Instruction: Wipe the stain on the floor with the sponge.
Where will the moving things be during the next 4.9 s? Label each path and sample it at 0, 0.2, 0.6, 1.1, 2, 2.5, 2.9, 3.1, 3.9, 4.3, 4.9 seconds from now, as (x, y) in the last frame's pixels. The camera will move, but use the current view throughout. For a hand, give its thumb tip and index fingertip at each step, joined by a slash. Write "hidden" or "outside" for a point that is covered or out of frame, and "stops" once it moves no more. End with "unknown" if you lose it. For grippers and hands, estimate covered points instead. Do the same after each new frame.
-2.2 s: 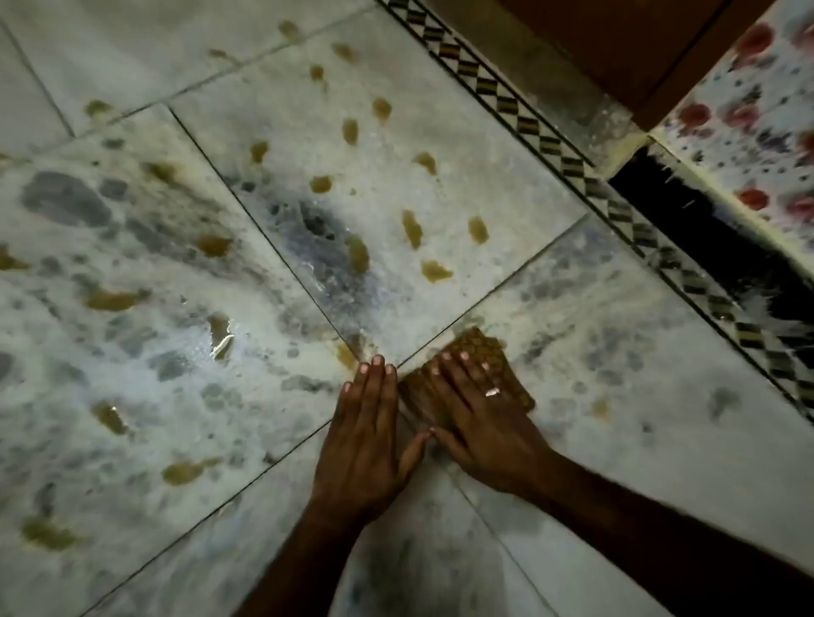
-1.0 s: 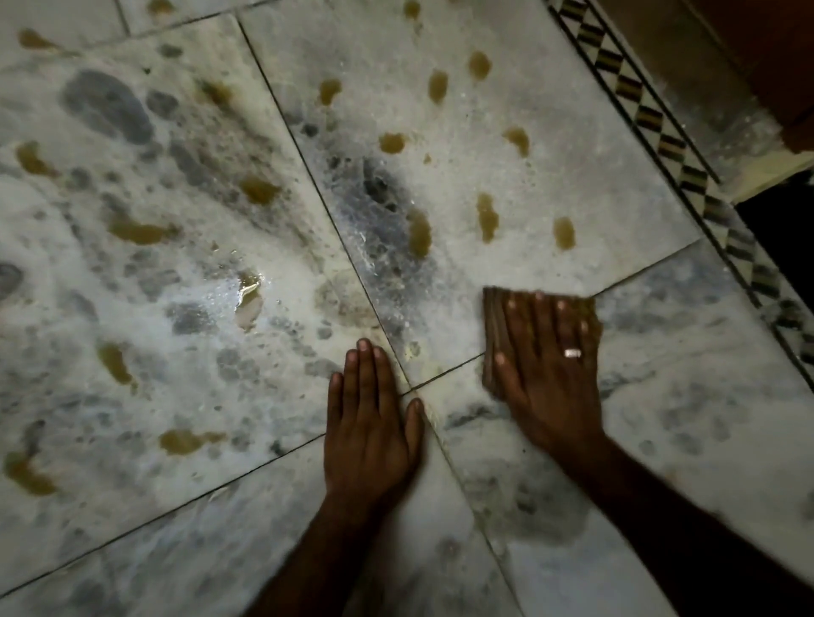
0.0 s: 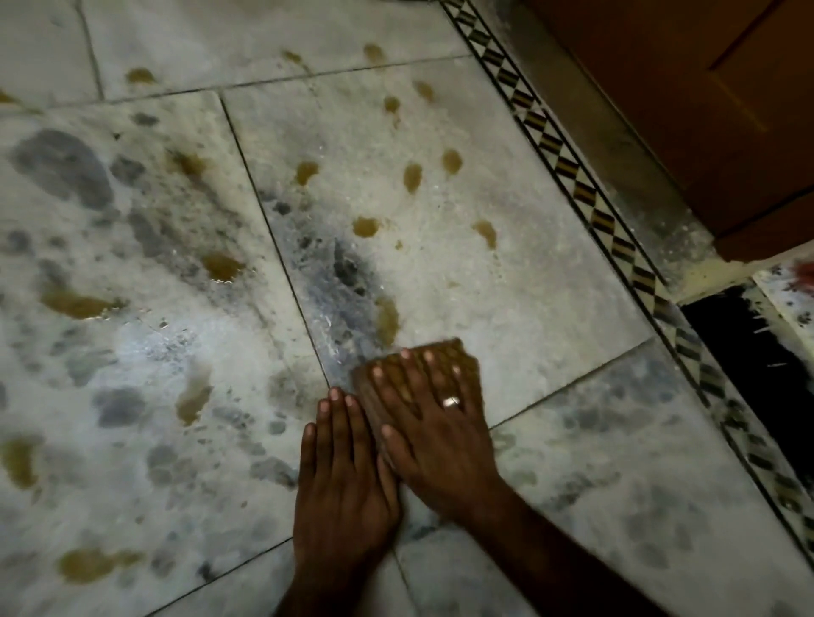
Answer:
brown and yellow patterned cloth sponge: (417, 394) (398, 312) (588, 369) (453, 372) (342, 380) outside (214, 386) (326, 430) (110, 456) outside (137, 494)
left hand: (374, 450)/(342, 405) (376, 452)/(340, 403) (378, 452)/(342, 403) (354, 500)/(318, 450) outside/(157, 609) outside outside outside outside outside outside
right hand: (392, 420)/(387, 366) (381, 329)/(375, 288) (569, 371)/(586, 338) (434, 374)/(437, 331) (317, 398)/(309, 347) outside (183, 411)/(166, 360) (301, 452)/(301, 390) (80, 498)/(53, 435) outside (111, 524)/(114, 450)

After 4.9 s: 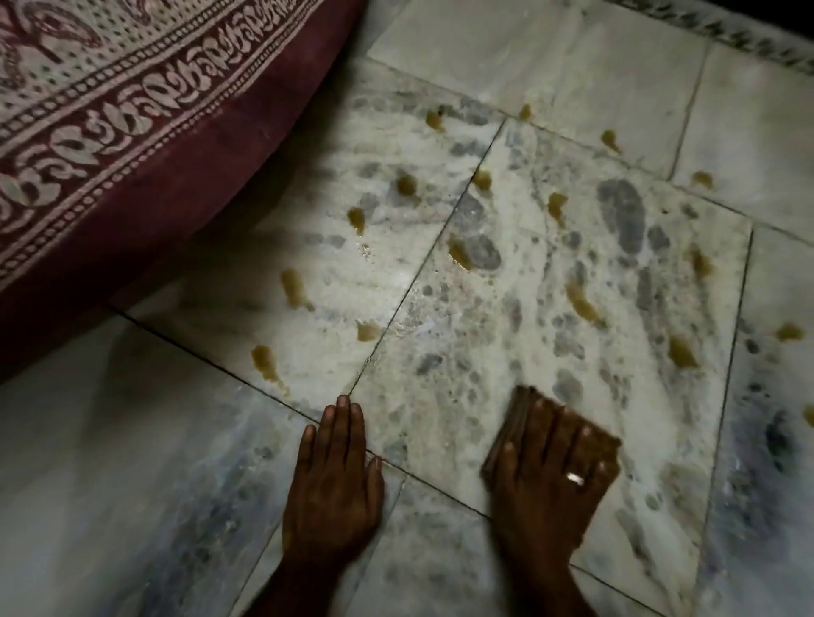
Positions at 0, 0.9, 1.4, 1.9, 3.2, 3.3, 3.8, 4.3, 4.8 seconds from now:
brown and yellow patterned cloth sponge: (549, 453) (468, 316) (323, 409) (371, 390) (302, 237) (348, 223) (328, 280) (387, 188) (410, 285)
left hand: (370, 459)/(349, 410) (373, 462)/(348, 410) (266, 447)/(237, 421) (257, 442)/(221, 413) (302, 319)/(264, 302) (304, 311)/(265, 292) (292, 320)/(259, 299) (301, 317)/(263, 298) (308, 299)/(268, 292)
right hand: (521, 453)/(551, 413) (440, 320)/(449, 282) (292, 440)/(271, 392) (348, 415)/(338, 363) (274, 249)/(265, 219) (318, 225)/(317, 192) (297, 298)/(286, 258) (360, 188)/(359, 162) (379, 302)/(369, 267)

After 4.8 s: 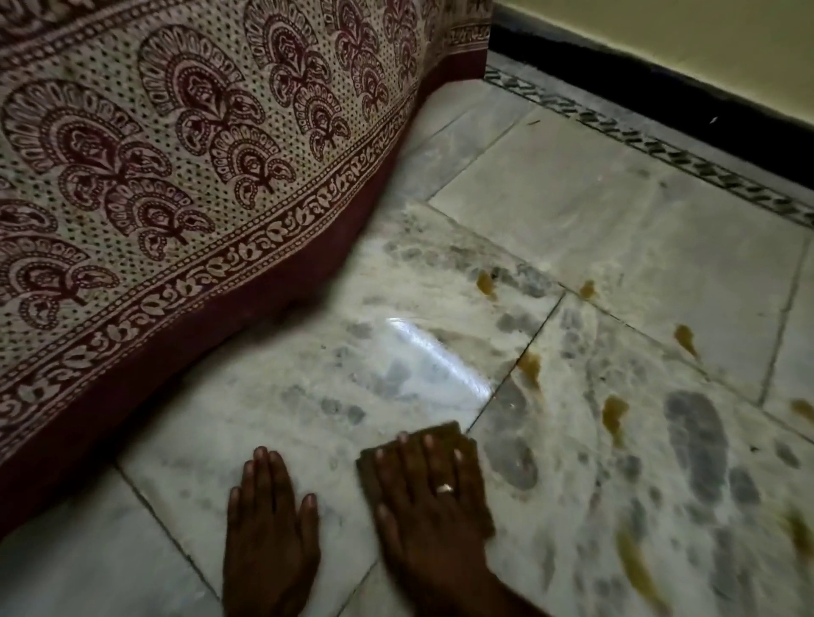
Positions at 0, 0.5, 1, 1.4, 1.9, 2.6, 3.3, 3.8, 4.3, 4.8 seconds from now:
brown and yellow patterned cloth sponge: (425, 490) (469, 339) (490, 502) (606, 462) (526, 528) (576, 590) outside outside outside outside
left hand: (306, 488)/(268, 459) (398, 426)/(366, 393) (413, 450)/(394, 407) (417, 468)/(404, 418) (435, 510)/(423, 454) (478, 558)/(465, 492) outside/(585, 563) (660, 607)/(649, 537) outside/(675, 594) outside/(673, 594)
right hand: (384, 506)/(383, 453) (445, 335)/(448, 303) (447, 508)/(452, 453) (575, 453)/(587, 411) (488, 535)/(488, 484) (536, 584)/(547, 528) outside/(646, 616) outside outside outside

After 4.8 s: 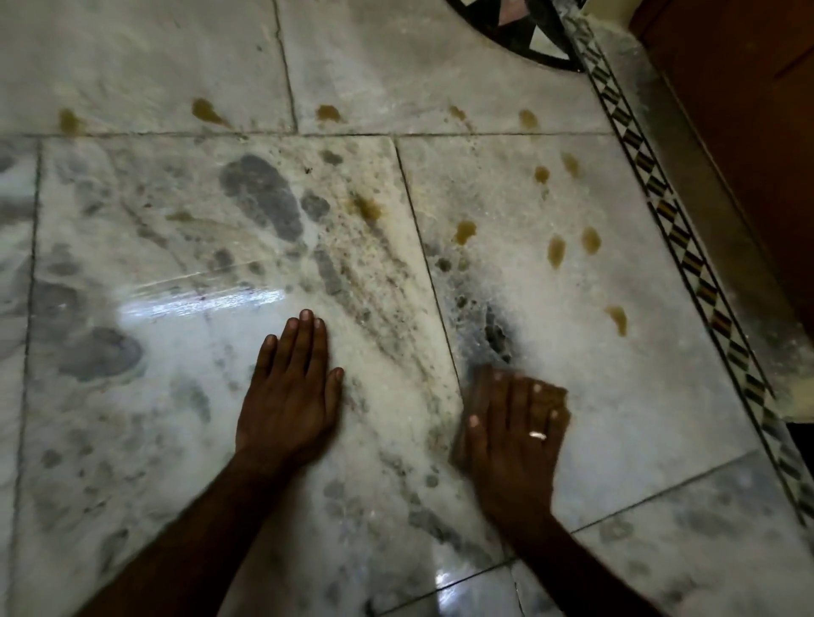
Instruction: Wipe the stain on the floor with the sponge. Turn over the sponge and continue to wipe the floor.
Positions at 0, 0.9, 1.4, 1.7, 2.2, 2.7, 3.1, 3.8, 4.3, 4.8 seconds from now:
brown and yellow patterned cloth sponge: (511, 422) (486, 450) (485, 455) (485, 459) (496, 404) (522, 455) (561, 374) (632, 335) (640, 348) (603, 311)
left hand: (331, 370)/(310, 323) (345, 406)/(319, 357) (461, 449)/(435, 411) (485, 487)/(442, 420) (432, 404)/(465, 459) (508, 392)/(512, 322) (546, 374)/(620, 309) (607, 315)/(628, 237) (649, 328)/(614, 305) (592, 228)/(583, 208)
right hand: (485, 417)/(508, 382) (444, 446)/(456, 409) (519, 484)/(528, 472) (511, 479)/(525, 462) (549, 404)/(537, 369) (626, 444)/(626, 434) (626, 377)/(635, 349) (681, 356)/(729, 299) (689, 347)/(705, 326) (675, 274)/(696, 256)

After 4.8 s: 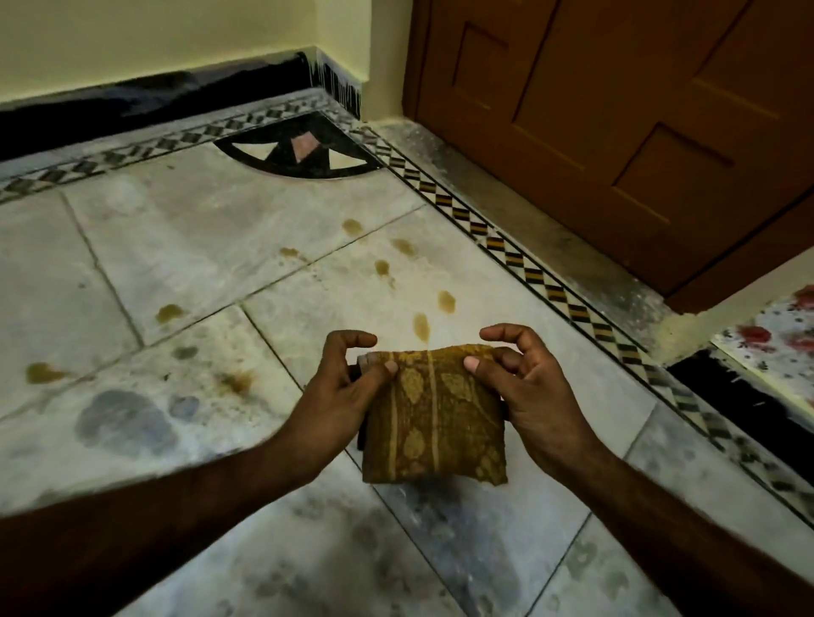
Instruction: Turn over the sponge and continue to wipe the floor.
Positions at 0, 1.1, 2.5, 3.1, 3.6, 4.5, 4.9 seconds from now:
brown and yellow patterned cloth sponge: (432, 415) (429, 388) (455, 420) (520, 404) (419, 341) (393, 319) (397, 414)
left hand: (390, 356)/(379, 339) (398, 355)/(390, 365) (392, 431)/(370, 400) (393, 433)/(367, 400) (384, 434)/(354, 404) (346, 433)/(307, 413) (321, 443)/(286, 425)
right hand: (469, 358)/(480, 332) (468, 352)/(467, 343) (432, 441)/(417, 394) (497, 419)/(501, 375) (403, 355)/(388, 320) (375, 332)/(362, 298) (381, 448)/(349, 409)

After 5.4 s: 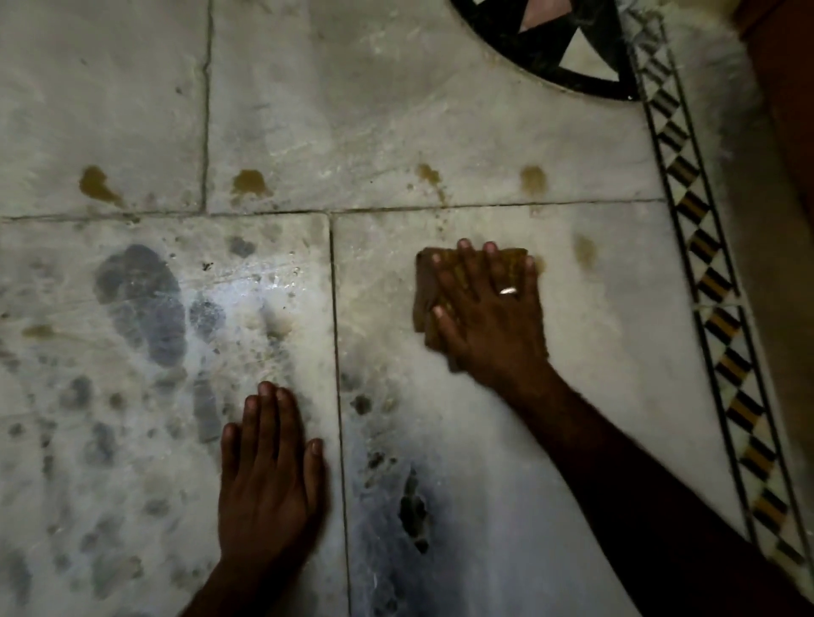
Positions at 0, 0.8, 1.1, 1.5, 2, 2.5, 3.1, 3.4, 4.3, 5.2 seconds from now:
brown and yellow patterned cloth sponge: (476, 305) (395, 388) (471, 323) (639, 476) (329, 401) (381, 393) (288, 274) (267, 407) (68, 393) (88, 361)
left hand: (310, 444)/(276, 396) (314, 442)/(281, 394) (315, 443)/(278, 392) (316, 446)/(278, 394) (243, 434)/(201, 395) (246, 431)/(203, 392) (143, 406)/(97, 370) (115, 415)/(64, 386) outside outside
right hand: (442, 311)/(443, 257) (366, 420)/(341, 367) (438, 331)/(450, 278) (606, 458)/(657, 441) (283, 411)/(287, 347) (348, 389)/(374, 338) (251, 284)/(250, 227) (231, 417)/(242, 356) (19, 428)/outside (54, 385)/(39, 325)

